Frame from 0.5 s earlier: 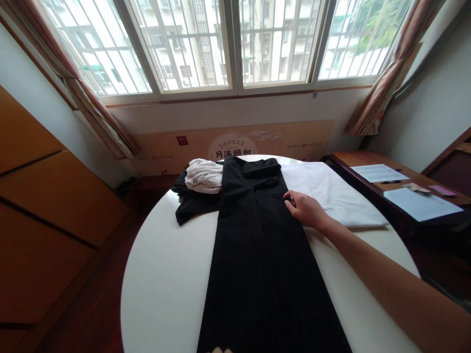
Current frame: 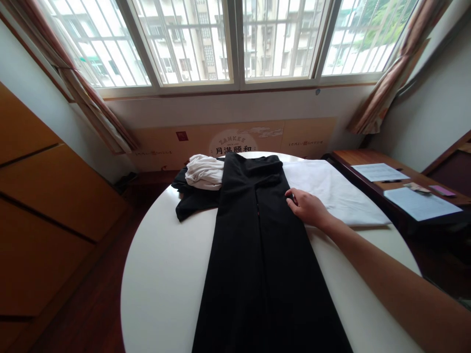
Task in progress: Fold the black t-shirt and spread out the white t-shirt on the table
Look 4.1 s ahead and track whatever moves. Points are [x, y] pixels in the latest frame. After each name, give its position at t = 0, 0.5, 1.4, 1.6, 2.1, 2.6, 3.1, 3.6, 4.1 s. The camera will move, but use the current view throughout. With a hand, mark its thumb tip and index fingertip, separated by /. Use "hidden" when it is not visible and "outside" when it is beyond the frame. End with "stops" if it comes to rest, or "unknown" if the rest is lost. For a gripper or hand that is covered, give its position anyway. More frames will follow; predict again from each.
black t-shirt with pink lettering: [261, 247] [261, 241] [257, 210] [258, 205] [258, 207] [258, 206] [252, 204] [248, 204] [252, 205]
right hand: [289, 200]/[286, 197] [288, 199]/[285, 197] [274, 153]/[274, 156] [262, 162]/[265, 161] [261, 158]/[263, 154] [268, 160]/[274, 160] [237, 166]/[242, 158] [232, 166]/[237, 159] [256, 165]/[262, 158]

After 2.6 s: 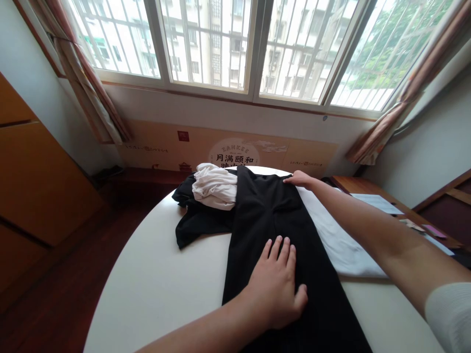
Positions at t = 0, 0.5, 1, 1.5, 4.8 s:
black t-shirt with pink lettering: [274, 233] [270, 232] [265, 231] [269, 232] [308, 296]
right hand: [283, 179]/[289, 180] [252, 182]/[256, 173] [246, 181]/[250, 173] [273, 184]/[278, 177] [355, 253]/[349, 256]

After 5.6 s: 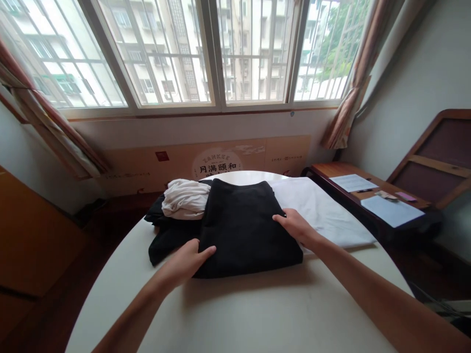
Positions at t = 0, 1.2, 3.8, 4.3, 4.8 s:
black t-shirt with pink lettering: [247, 227] [261, 292] [250, 299] [250, 273] [258, 292]
left hand: [222, 247]/[211, 255] [222, 287]/[229, 256] unknown
right hand: [273, 216]/[274, 222] outside [205, 249]/[196, 227] [271, 221]/[279, 221] [276, 236]/[286, 238]

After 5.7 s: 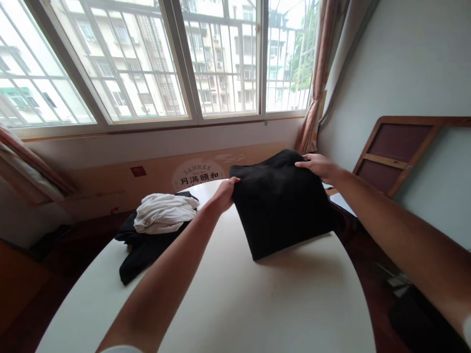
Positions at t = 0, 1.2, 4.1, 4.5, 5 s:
black t-shirt with pink lettering: [281, 204] [280, 210] [265, 209] stops
crumpled white t-shirt: [166, 213] [166, 213] [238, 236] [227, 226] [223, 229]
left hand: [239, 178]/[245, 185] [265, 254]/[270, 240] [176, 232]/[172, 234] [168, 215]/[167, 212] [205, 232]/[206, 231]
right hand: [290, 169]/[293, 167] [281, 254]/[271, 230] [270, 205]/[265, 209] [280, 197]/[283, 190] [232, 257]/[229, 248]

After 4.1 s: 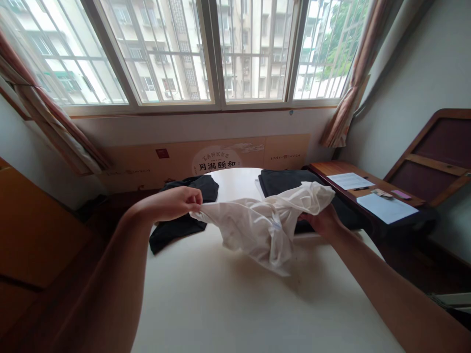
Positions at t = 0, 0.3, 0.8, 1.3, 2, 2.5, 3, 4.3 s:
crumpled white t-shirt: [261, 224] [248, 212] [245, 214] [245, 262] [254, 248] [245, 226] [249, 224] [232, 224]
left hand: [203, 210]/[198, 212] [194, 193]/[192, 191] [228, 215]/[228, 214] [232, 258]/[227, 248] [235, 227]/[225, 228] [234, 189]/[225, 193] [226, 197]/[216, 195] [199, 213]/[194, 215]
right hand: [299, 196]/[291, 200] [311, 189]/[313, 182] [254, 243]/[251, 234] [271, 237]/[267, 240] [283, 206]/[284, 212] [286, 209]/[284, 208] [292, 199]/[294, 206] [293, 207]/[297, 211]

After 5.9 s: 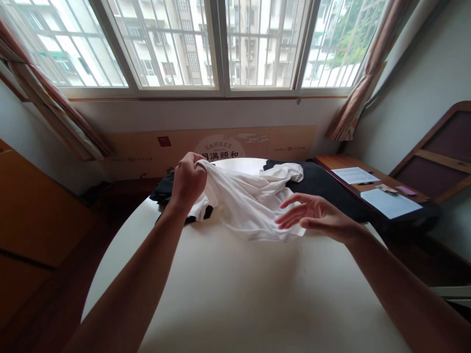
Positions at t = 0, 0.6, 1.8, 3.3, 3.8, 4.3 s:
crumpled white t-shirt: [247, 201] [256, 198] [266, 269] [256, 248] [254, 237] [254, 238]
left hand: [198, 166]/[204, 163] [231, 236]/[239, 210] [185, 218]/[180, 212] [209, 178]/[204, 176] [207, 165]/[205, 163] unknown
right hand: [297, 224]/[282, 211] [305, 186]/[304, 195] [336, 230]/[320, 222] [268, 173]/[270, 168] [267, 174]/[275, 171] [271, 166]/[272, 160]

